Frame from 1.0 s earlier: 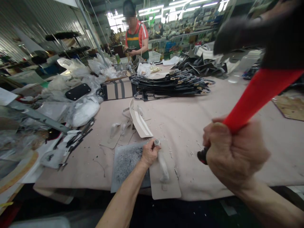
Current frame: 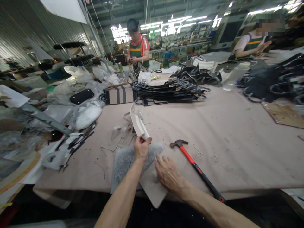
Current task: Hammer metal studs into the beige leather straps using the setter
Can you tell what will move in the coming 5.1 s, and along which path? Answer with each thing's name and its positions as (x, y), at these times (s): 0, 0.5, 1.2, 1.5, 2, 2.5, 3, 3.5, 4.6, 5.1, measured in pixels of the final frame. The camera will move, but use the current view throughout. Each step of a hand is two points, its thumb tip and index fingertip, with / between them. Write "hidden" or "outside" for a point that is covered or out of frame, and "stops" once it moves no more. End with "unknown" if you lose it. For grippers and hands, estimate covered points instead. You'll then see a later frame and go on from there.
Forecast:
red and black claw hammer: (194, 165) (194, 165) (194, 165) (194, 165) (192, 165) (175, 152) (178, 158) (181, 149) (178, 150) (178, 150)
metal stud setter: (144, 137) (151, 142) (151, 145) (152, 146) (155, 150) (154, 149) (154, 151) (155, 149) (136, 157) (136, 157)
beige leather panel with strap: (157, 181) (161, 179) (159, 176) (160, 176) (161, 176) (161, 176) (161, 176) (161, 176) (162, 179) hidden
left hand: (151, 137)/(146, 136) (156, 146)/(153, 139) (156, 148)/(153, 145) (156, 148)/(154, 145) (157, 154)/(158, 151) (157, 153)/(157, 152) (156, 154)/(158, 152) (160, 155)/(157, 151) (141, 159)/(139, 156) unknown
right hand: (160, 167)/(157, 166) (158, 164)/(159, 154) (156, 170)/(158, 169) (156, 170)/(157, 167) (193, 167)/(194, 167) (180, 156)/(183, 159) (180, 161)/(183, 164) (178, 166)/(174, 154) (165, 175)/(168, 175) unknown

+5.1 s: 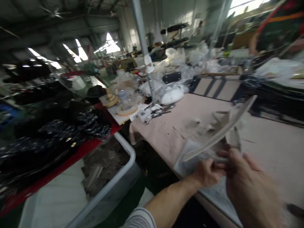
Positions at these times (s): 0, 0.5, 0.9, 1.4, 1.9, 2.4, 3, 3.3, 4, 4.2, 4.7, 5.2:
red and black claw hammer: (295, 212) (295, 212) (295, 212) (295, 212) (295, 212) (295, 212) (295, 212) (295, 212) (295, 212) outside outside hidden
metal stud setter: (218, 163) (217, 162) (216, 162) (211, 157) (239, 149) (244, 165) (248, 176) (247, 174) (249, 177) (251, 180) (251, 182) (251, 182)
beige leather panel with strap: (234, 136) (234, 136) (228, 128) (248, 181) (241, 193) (233, 213) (227, 213) (230, 214) (240, 218) stops

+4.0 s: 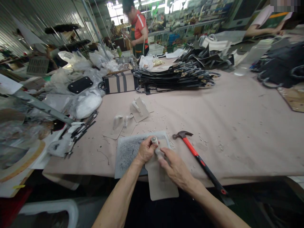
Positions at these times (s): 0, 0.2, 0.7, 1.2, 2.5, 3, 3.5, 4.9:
red and black claw hammer: (197, 156) (193, 152) (189, 142) hidden (194, 161) (194, 161) (194, 158) (176, 143)
metal stud setter: (154, 141) (155, 142) (156, 143) (156, 143) (144, 127) (152, 137) (153, 137) (156, 141)
beige leather panel with strap: (161, 171) (161, 170) (161, 170) (161, 170) (164, 164) (163, 165) stops
left hand: (157, 145)/(158, 142) (158, 146)/(159, 144) (157, 147)/(159, 146) (157, 147)/(159, 146) (150, 131)/(146, 126) (157, 139)/(155, 136) (158, 140)/(156, 137) (160, 145)/(162, 143)
right hand: (162, 159)/(163, 148) (188, 152)/(191, 147) (186, 145)/(189, 152) unknown

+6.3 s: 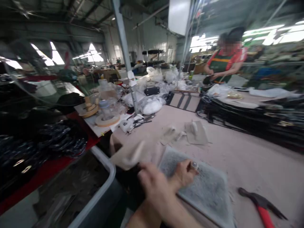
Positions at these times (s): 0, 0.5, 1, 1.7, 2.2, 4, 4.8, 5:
red and black claw hammer: (264, 214) (264, 214) (264, 214) (264, 214) (264, 214) outside outside outside
metal stud setter: (195, 167) (194, 164) (194, 163) (199, 159) (217, 166) (219, 171) (220, 170) (218, 164)
beige leather panel with strap: (197, 132) (195, 130) (196, 132) (209, 196) (209, 199) (217, 203) (216, 207) (218, 207)
left hand: (194, 167)/(195, 168) (197, 170)/(197, 168) (198, 167)/(196, 166) (206, 164)/(201, 161) (223, 171)/(219, 167) (218, 177)/(220, 176) (224, 178)/(222, 173) (226, 173)/(220, 167)

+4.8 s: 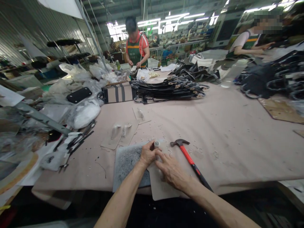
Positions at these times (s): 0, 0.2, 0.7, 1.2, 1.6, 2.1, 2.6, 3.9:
red and black claw hammer: (191, 162) (191, 162) (191, 162) (191, 162) (191, 162) (191, 162) (191, 162) (186, 142)
metal stud setter: (156, 144) (153, 141) (145, 141) (151, 144) (125, 142) (122, 147) (151, 144) (155, 148)
beige leather panel with strap: (162, 175) (164, 173) (164, 174) (165, 168) (157, 186) (166, 155) (160, 174) (160, 174)
left hand: (160, 149)/(158, 145) (159, 145)/(155, 142) (150, 145)/(146, 141) (155, 146)/(152, 142) (130, 142)/(125, 140) (127, 147)/(123, 144) (155, 147)/(153, 143) (156, 153)/(158, 150)
right hand: (165, 165)/(159, 162) (161, 165)/(157, 163) (162, 163)/(166, 161) (162, 152)/(165, 147) (155, 170)/(153, 169) (171, 140)/(170, 136) (154, 163)/(156, 161) (183, 154)/(187, 158)

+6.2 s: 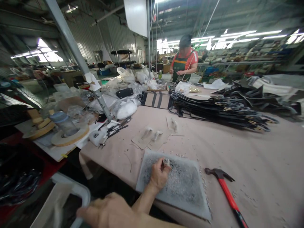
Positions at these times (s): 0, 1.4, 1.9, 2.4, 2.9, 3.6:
red and black claw hammer: (229, 196) (229, 196) (229, 196) (229, 196) (236, 214) outside
metal stud setter: (166, 163) (166, 163) (177, 156) (186, 160) (187, 160) (190, 163)
beige leather panel with strap: (174, 125) (193, 154) (189, 190) (196, 197) stops
left hand: (169, 167)/(170, 164) (172, 168)/(170, 165) (182, 161)/(179, 155) (191, 163)/(188, 161) (192, 166)/(190, 162) (192, 170)/(193, 168)

